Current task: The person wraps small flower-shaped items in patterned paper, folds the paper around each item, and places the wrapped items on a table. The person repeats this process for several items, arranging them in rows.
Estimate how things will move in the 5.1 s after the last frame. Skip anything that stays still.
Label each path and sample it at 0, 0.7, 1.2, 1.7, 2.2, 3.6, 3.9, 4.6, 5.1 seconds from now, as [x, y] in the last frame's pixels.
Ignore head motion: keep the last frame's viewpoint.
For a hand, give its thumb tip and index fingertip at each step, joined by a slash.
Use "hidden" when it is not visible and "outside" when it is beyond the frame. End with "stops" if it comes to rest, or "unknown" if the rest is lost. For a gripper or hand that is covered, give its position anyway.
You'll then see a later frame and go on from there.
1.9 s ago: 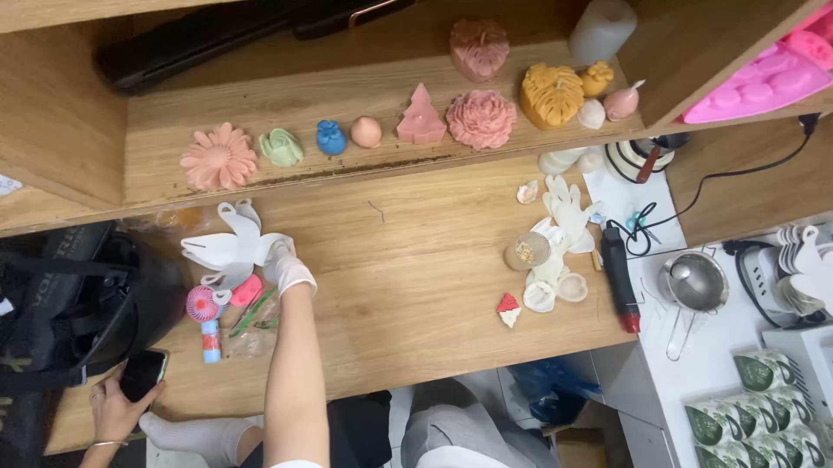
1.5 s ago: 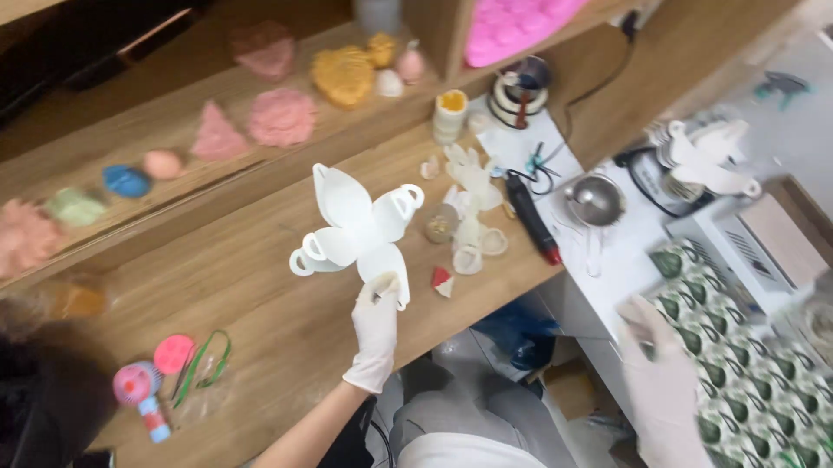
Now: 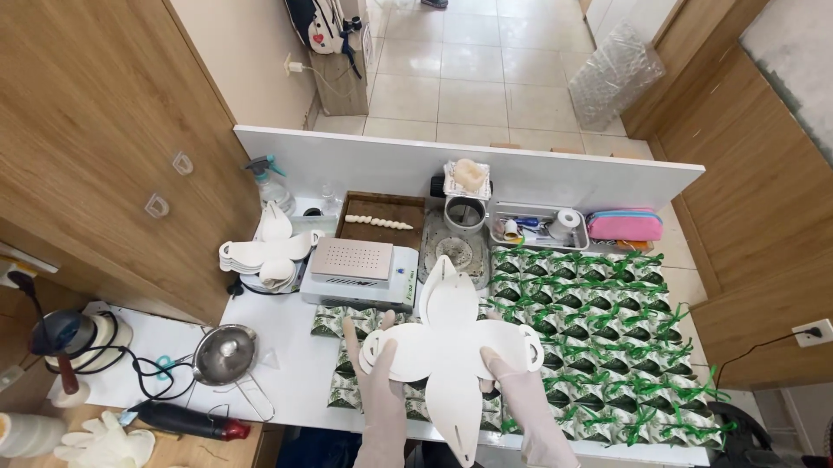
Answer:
stack of white petal-shaped box blanks: [452, 351] [382, 366] [352, 372] [350, 378] [355, 381] [349, 371] [344, 374] [324, 395] [320, 404]
left hand: [392, 348]/[354, 319] [307, 340]/[331, 346] [277, 348]/[295, 353] [271, 352]/[295, 357] [280, 356]/[300, 361] [282, 341]/[294, 353] [272, 344]/[287, 353] [256, 363]/[273, 371] [244, 364]/[266, 377]
right hand: [486, 352]/[491, 328] [418, 372]/[428, 345] [408, 382]/[419, 352] [409, 398]/[416, 358] [417, 401]/[423, 359] [415, 385]/[428, 375] [423, 377]/[428, 373] [405, 407]/[402, 385] [394, 430]/[393, 421]

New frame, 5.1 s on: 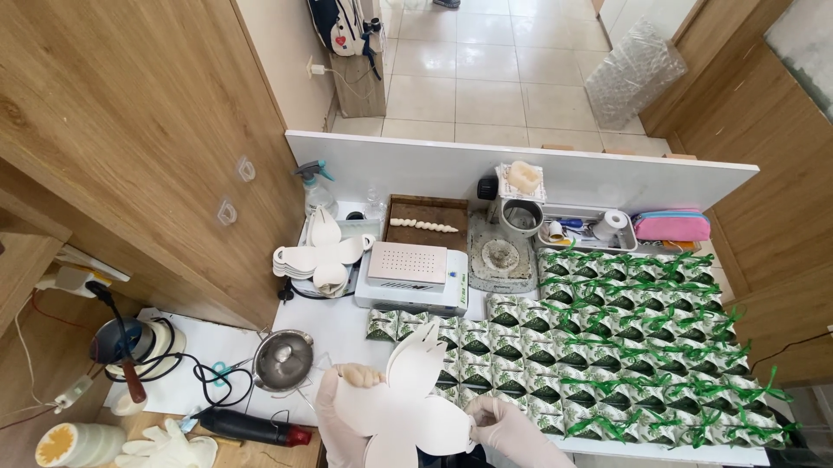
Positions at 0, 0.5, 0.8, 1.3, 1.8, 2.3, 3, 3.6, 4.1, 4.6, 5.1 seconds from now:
stack of white petal-shaped box blanks: [402, 411] [401, 420] [406, 408] [425, 420] [430, 415] [437, 387] [435, 382] [445, 377] [401, 355] [375, 328] [353, 249]
left hand: [331, 373]/[354, 385] [319, 403]/[366, 384] [364, 371]/[354, 369] [356, 420]/[360, 423] [358, 420]/[362, 427] [346, 397]/[361, 389] [341, 404]/[371, 383] [369, 409]/[394, 384] [323, 387]/[339, 377] [286, 388]/[314, 371] [258, 411]/[283, 402]
right hand: [471, 435]/[468, 425] [471, 441]/[471, 434] [478, 413]/[472, 400] [499, 395]/[486, 384] [503, 386]/[488, 379] [522, 366]/[505, 357] [515, 344]/[494, 338] [510, 327]/[489, 329] [463, 334]/[453, 325] [403, 311]/[402, 304] [378, 243]/[382, 239]

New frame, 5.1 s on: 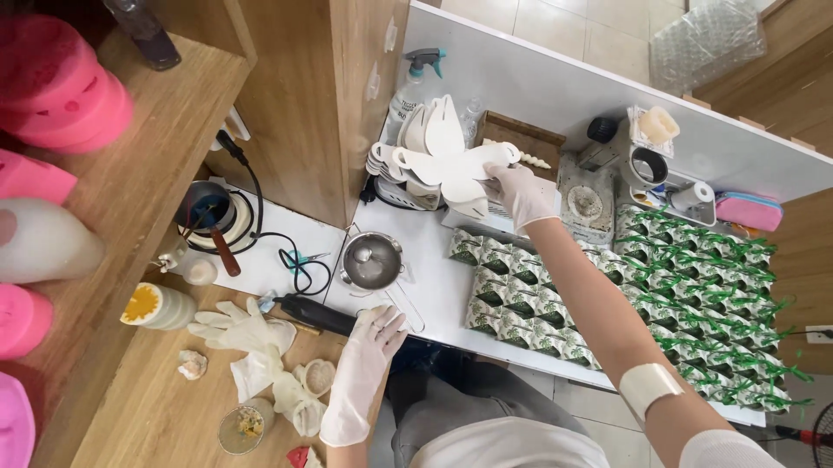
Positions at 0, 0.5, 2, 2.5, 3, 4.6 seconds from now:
stack of white petal-shaped box blanks: [453, 165] [421, 151] [408, 157] stops
left hand: [368, 315]/[385, 310] [328, 338]/[353, 331] [452, 383]/[454, 379] outside unknown
right hand: [489, 165]/[489, 161] [456, 152]/[461, 151] outside outside outside outside

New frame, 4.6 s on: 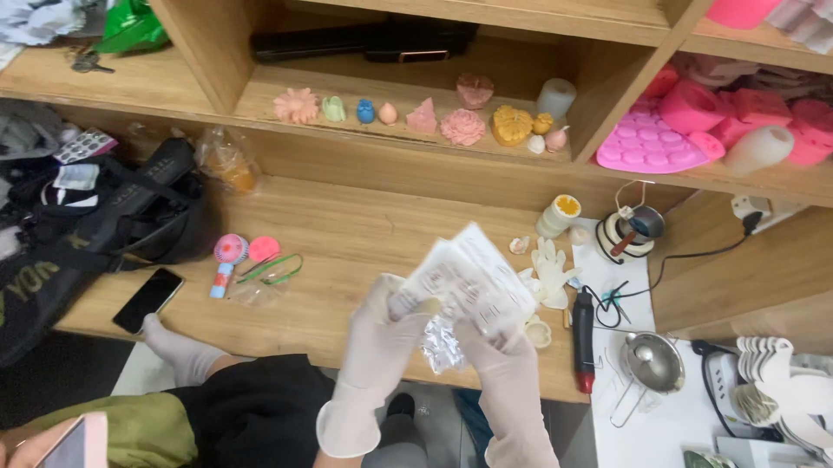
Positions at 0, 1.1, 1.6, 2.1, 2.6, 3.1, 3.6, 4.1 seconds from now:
pack of printed wrapping papers: [469, 279] outside hidden hidden hidden hidden hidden hidden
small bunch of printed paper sheets: hidden hidden [541, 369] outside outside outside outside outside
left hand: [420, 309]/[411, 294] outside [220, 151]/[218, 143] outside outside outside outside outside

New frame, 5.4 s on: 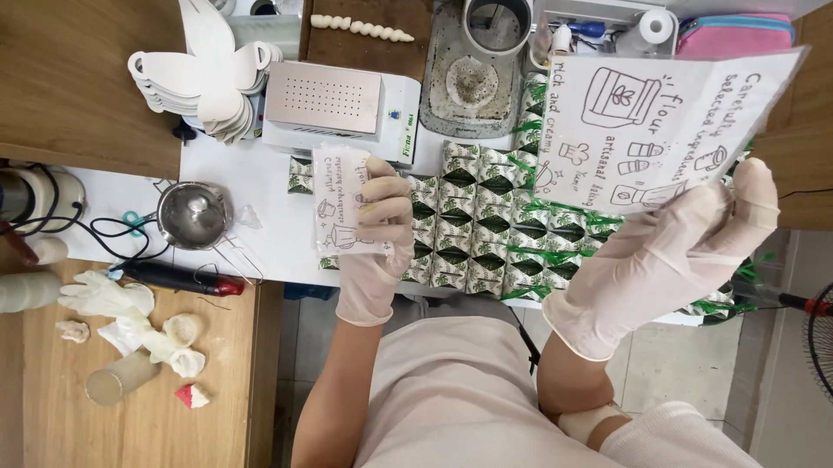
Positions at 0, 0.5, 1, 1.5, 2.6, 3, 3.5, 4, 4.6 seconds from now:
small bunch of printed paper sheets: [349, 202] [415, 188] [426, 185] [423, 195] [456, 64] [460, 80] stops
single printed paper sheet: [657, 130] [574, 136] hidden hidden hidden hidden [402, 188] [319, 258] [297, 313]
left hand: [352, 175]/[366, 166] [395, 176]/[411, 169] [356, 168]/[412, 155] [404, 189]/[411, 180] [350, 222]/[353, 214] [343, 240]/[345, 233] [401, 234]/[343, 185] [316, 267]/[317, 254] [291, 310]/[296, 294]
right hand: [709, 193]/[754, 172] [625, 179]/[627, 184] [480, 193]/[471, 182] [455, 206]/[471, 161] [477, 50]/[486, 47] [487, 44]/[498, 45] [428, 162]/[425, 149] [319, 281]/[312, 250] [301, 314]/[295, 297]

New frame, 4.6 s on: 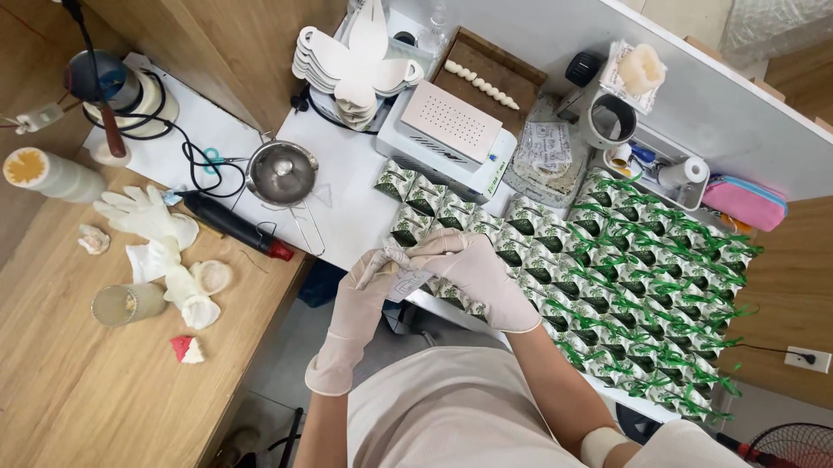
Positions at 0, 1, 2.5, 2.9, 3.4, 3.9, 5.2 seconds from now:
single printed paper sheet: [401, 270] [389, 258] [364, 266] [341, 267] [361, 256] [359, 288] outside
left hand: [392, 268]/[397, 256] [387, 262]/[367, 250] [367, 275]/[323, 241] [329, 256]/[320, 226] [352, 264]/[329, 217] [313, 265]/[335, 261] outside/[123, 453]
right hand: [415, 268]/[410, 253] [405, 274]/[410, 263] [381, 278]/[375, 256] [355, 264]/[365, 258] [374, 258]/[388, 260] [372, 286]/[387, 287] [329, 210]/[325, 226]

